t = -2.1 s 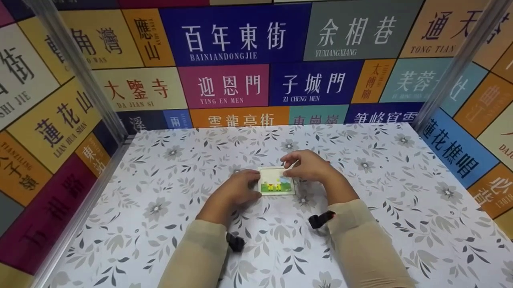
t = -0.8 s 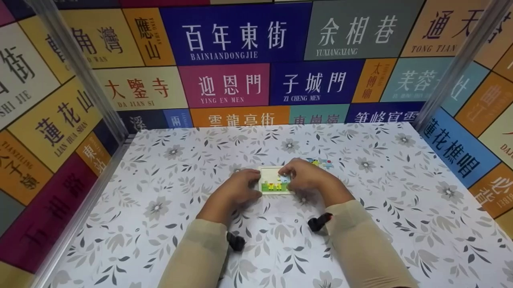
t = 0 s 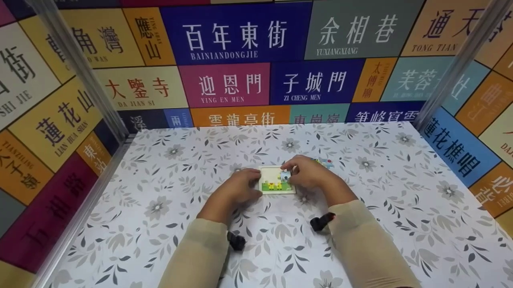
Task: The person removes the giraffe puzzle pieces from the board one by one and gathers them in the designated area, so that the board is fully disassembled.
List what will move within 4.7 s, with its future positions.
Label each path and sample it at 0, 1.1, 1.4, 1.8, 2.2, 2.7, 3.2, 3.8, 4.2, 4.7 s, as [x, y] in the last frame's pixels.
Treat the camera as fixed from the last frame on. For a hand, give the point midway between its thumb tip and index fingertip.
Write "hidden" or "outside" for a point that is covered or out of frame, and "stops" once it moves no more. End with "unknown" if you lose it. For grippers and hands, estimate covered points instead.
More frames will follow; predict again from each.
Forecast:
light blue puzzle piece: [285, 175] [330, 166] [330, 169] [330, 169] [328, 170] hidden hidden [330, 172] stops
right hand: [290, 171] [337, 162] [337, 165] [336, 166] [335, 166] [314, 164] [274, 165] [268, 170] [273, 177] [274, 182]

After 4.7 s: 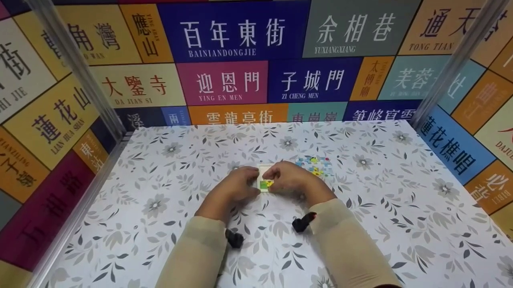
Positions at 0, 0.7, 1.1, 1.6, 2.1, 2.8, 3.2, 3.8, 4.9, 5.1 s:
green corner puzzle piece with yellow patch: [265, 184] [266, 184] [266, 183] [266, 183] [270, 180] [305, 173] [305, 181] [305, 183] hidden hidden
right hand: [272, 180] [273, 180] [275, 179] [274, 179] [278, 175] [314, 170] [312, 177] [312, 179] [289, 175] [284, 174]

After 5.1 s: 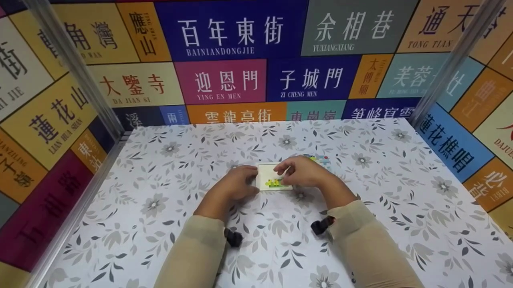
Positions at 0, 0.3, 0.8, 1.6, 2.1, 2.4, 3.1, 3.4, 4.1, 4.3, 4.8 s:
yellow and green giraffe-legs puzzle piece: [274, 183] [274, 183] [273, 184] [273, 183] [273, 182] [274, 179] [309, 171] [316, 173] [316, 179] stops
right hand: [283, 173] [279, 176] [280, 181] [280, 182] [280, 181] [281, 176] [316, 167] [323, 170] [323, 174] [323, 174] [319, 170]

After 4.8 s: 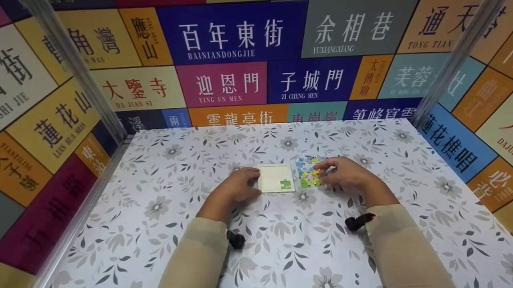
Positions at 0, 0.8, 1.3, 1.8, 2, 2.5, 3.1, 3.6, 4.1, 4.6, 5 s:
green corner puzzle piece: [285, 184] [285, 184] [285, 184] [285, 183] [285, 184] [285, 184] [284, 183] [293, 173] [322, 173] [331, 180] [331, 182]
right hand: [321, 172] [286, 160] [289, 167] [291, 179] [291, 180] [291, 180] [291, 181] [299, 170] [328, 170] [337, 174] [338, 176]

